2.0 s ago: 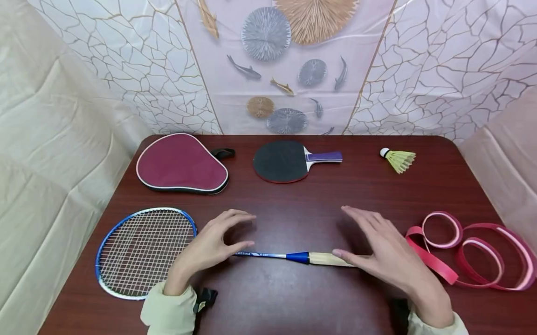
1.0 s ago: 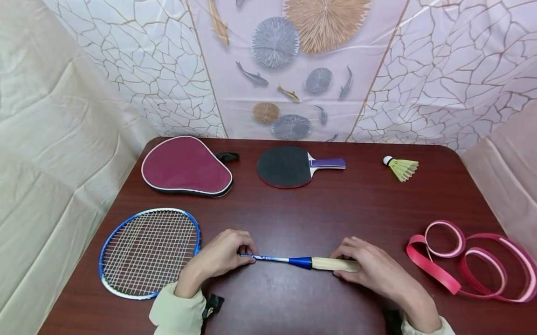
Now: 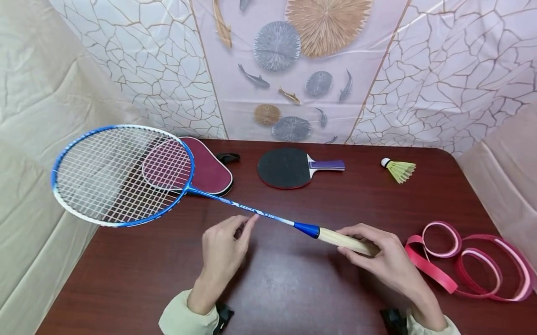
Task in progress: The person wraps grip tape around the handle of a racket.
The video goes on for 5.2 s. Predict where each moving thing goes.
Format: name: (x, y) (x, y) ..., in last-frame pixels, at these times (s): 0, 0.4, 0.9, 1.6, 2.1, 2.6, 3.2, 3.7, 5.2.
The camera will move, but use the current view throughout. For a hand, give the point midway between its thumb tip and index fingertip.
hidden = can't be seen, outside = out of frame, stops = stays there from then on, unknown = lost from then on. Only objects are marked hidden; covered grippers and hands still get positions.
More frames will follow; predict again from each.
blue and white badminton racket: (190, 189) (180, 212) (178, 213) (171, 214) (173, 213) (175, 213) (176, 213) (175, 213) (167, 197)
red grip tape: (468, 262) (468, 262) (468, 262) (466, 253) (459, 252) (450, 255) (431, 270) (417, 266) (420, 265)
left hand: (265, 223) (281, 229) (276, 230) (272, 228) (274, 229) (275, 230) (276, 230) (276, 230) (302, 240)
right hand: (343, 243) (340, 250) (348, 248) (432, 254) (399, 236) (352, 229) (323, 234) (314, 238) (310, 249)

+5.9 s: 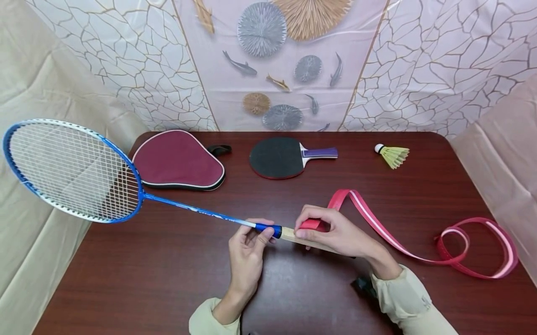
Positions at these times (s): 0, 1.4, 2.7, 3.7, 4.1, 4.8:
blue and white badminton racket: (143, 195) (145, 192) (140, 203) (139, 206) (140, 205) (153, 214)
red grip tape: (401, 248) (398, 246) (397, 245) (392, 241) stops
left hand: (278, 225) (283, 226) (289, 233) (290, 229) (286, 229) (290, 231)

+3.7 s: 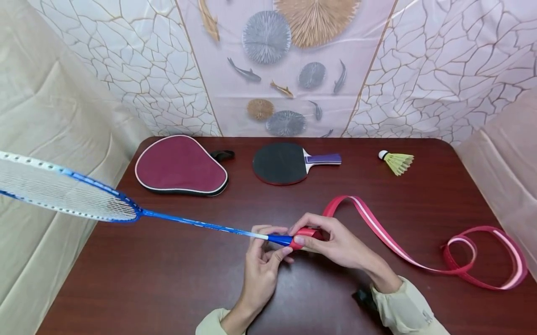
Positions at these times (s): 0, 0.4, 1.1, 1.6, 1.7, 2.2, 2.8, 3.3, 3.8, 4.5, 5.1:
blue and white badminton racket: (143, 212) (143, 212) (156, 220) (148, 224) (147, 226) (150, 222) (151, 222) (140, 232) (144, 230) (146, 223) (142, 230)
left hand: (293, 237) (289, 237) (294, 239) (289, 235) (288, 235) (291, 237) (293, 238) (297, 244) stops

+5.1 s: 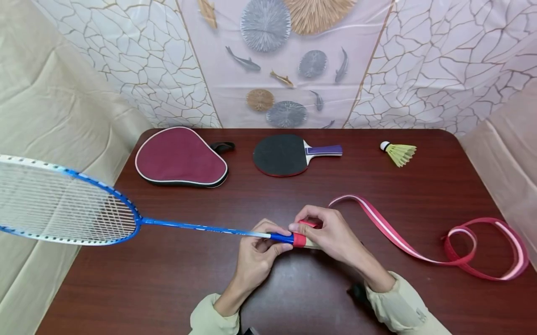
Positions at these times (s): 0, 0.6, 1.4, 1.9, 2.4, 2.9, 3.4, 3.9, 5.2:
blue and white badminton racket: (142, 221) (138, 230) (151, 208) (154, 200) (148, 177) (152, 187) (151, 187) (147, 192) (154, 184)
right hand: (297, 226) (297, 223) (300, 236) (298, 239) (297, 231) (300, 238) (311, 237) (302, 230) (298, 230)

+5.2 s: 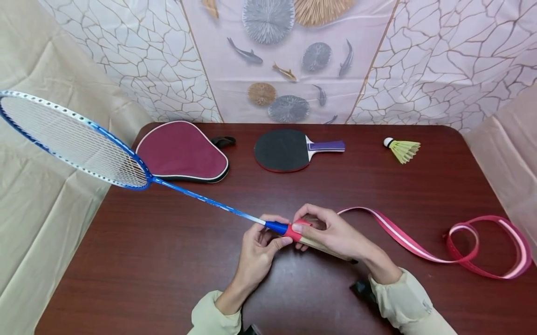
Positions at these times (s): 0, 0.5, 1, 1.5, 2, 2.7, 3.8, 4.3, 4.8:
blue and white badminton racket: (154, 179) (160, 163) (165, 167) (161, 172) (165, 170) (165, 172) (161, 175) (158, 182) (161, 182)
left hand: (294, 228) (293, 224) (296, 229) (299, 233) (300, 235) (303, 236) (300, 236) (301, 240) (301, 241)
right hand: (300, 226) (303, 226) (305, 231) (307, 238) (314, 239) stops

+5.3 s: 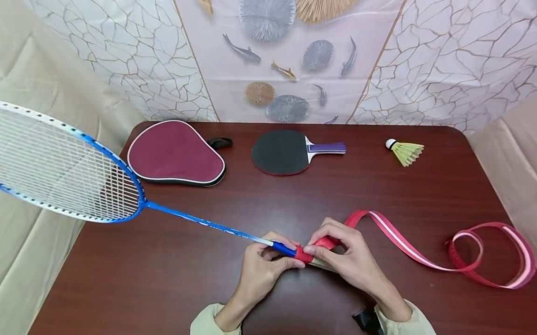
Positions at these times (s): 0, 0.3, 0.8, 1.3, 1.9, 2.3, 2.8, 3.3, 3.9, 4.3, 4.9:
blue and white badminton racket: (145, 203) (139, 224) (153, 199) (147, 209) (157, 195) (157, 195) (158, 171) (142, 194) (161, 183) (156, 188) (158, 184)

